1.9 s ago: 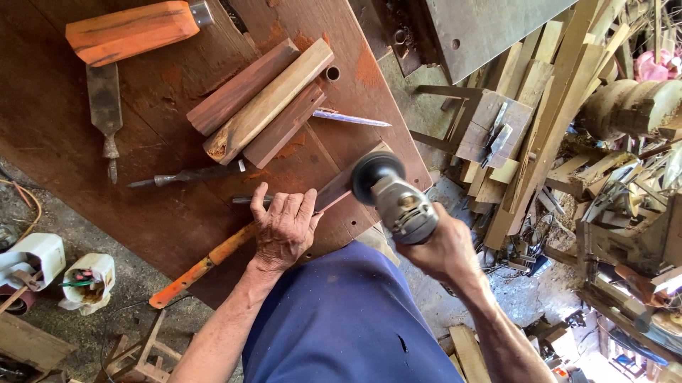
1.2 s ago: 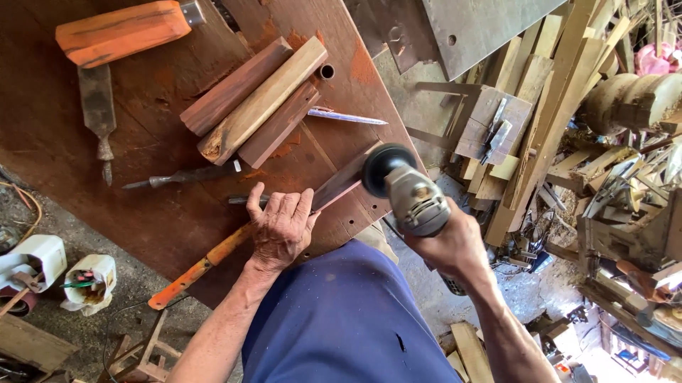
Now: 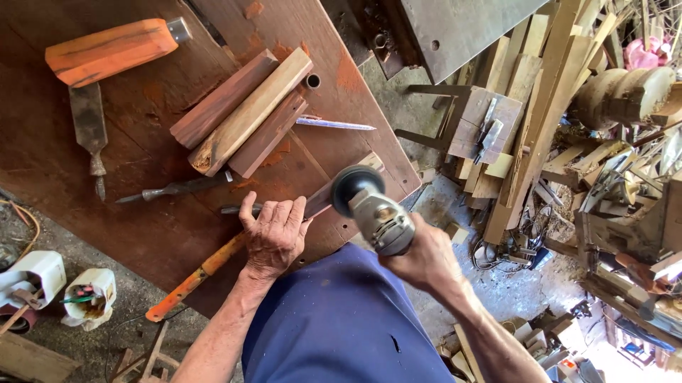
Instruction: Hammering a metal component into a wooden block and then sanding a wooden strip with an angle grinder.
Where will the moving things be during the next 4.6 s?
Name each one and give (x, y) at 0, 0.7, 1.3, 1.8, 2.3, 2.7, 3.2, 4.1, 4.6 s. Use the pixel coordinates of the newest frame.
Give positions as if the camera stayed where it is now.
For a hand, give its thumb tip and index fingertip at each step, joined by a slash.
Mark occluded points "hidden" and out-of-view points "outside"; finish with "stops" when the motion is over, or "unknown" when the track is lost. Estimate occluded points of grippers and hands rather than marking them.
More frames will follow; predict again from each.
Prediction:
grey angle grinder: (384, 224) (379, 229) (371, 233) (359, 238) (386, 220) (398, 212) (413, 206) (372, 231) (408, 201)
dark wooden handle with metal shank: (321, 200) (320, 200) (315, 202) (335, 179) (321, 200) (322, 198) (321, 199) (314, 196) (318, 194)
right hand: (373, 255)/(401, 230) (370, 260)/(394, 235) (364, 266)/(389, 237) (356, 269)/(381, 238) (377, 252)/(403, 227) (379, 249)/(402, 222) (389, 242)/(413, 219) (363, 265)/(386, 232) (383, 237)/(409, 212)

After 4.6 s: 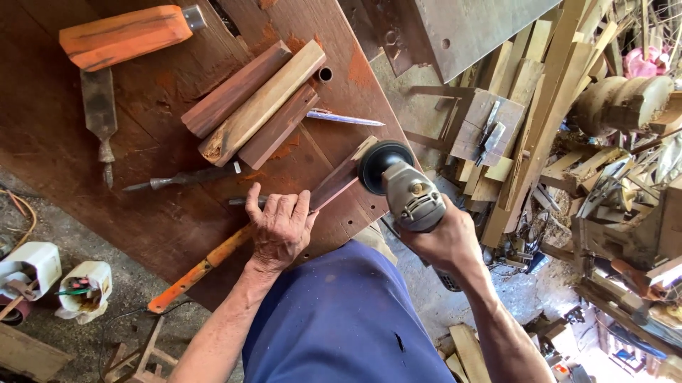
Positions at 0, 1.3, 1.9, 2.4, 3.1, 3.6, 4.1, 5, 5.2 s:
grey angle grinder: (415, 200) (467, 192) (369, 227) (370, 227) (399, 208) (420, 194) (420, 199) (422, 200) (369, 229)
right hand: (389, 235)/(414, 210) (424, 219)/(444, 202) (363, 257)/(387, 230) (363, 259)/(390, 231) (381, 243)/(407, 218) (390, 231)/(415, 210) (390, 232)/(416, 211) (390, 232)/(418, 214) (366, 259)/(390, 232)

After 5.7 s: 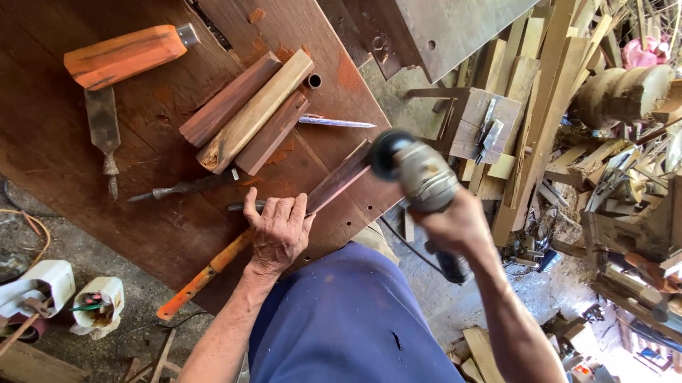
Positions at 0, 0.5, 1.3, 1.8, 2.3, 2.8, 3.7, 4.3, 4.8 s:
grey angle grinder: (427, 181) (449, 202) (408, 197) (425, 206) (371, 222) (460, 193) (414, 199) (415, 193) (431, 210)
right hand: (400, 220)/(417, 202) (416, 230)/(434, 213) (387, 231)/(408, 211) (399, 235)/(416, 215) (362, 255)/(389, 229) (422, 221)/(442, 204) (387, 232)/(411, 214) (389, 234)/(410, 214) (404, 242)/(422, 217)

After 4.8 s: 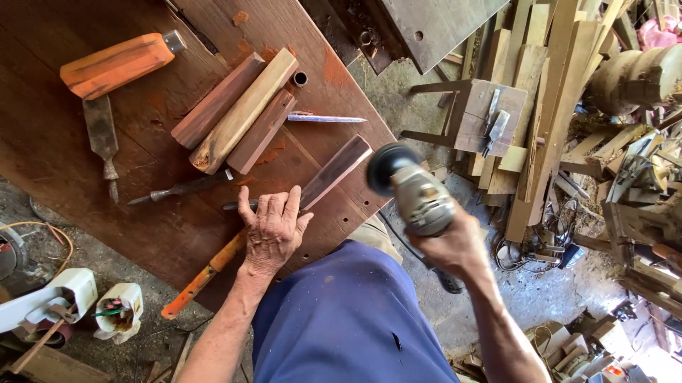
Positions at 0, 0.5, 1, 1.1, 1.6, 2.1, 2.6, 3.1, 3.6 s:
grey angle grinder: (424, 202) (369, 216) (402, 207) (389, 214) (365, 222) (374, 213) (379, 206) (387, 193) (386, 196)
right hand: (398, 236)/(416, 211) (365, 250)/(388, 223) (379, 242)/(401, 215) (373, 247)/(395, 218) (360, 254)/(381, 222) (364, 247)/(391, 219) (368, 242)/(394, 215) (369, 233)/(396, 206) (372, 234)/(398, 207)

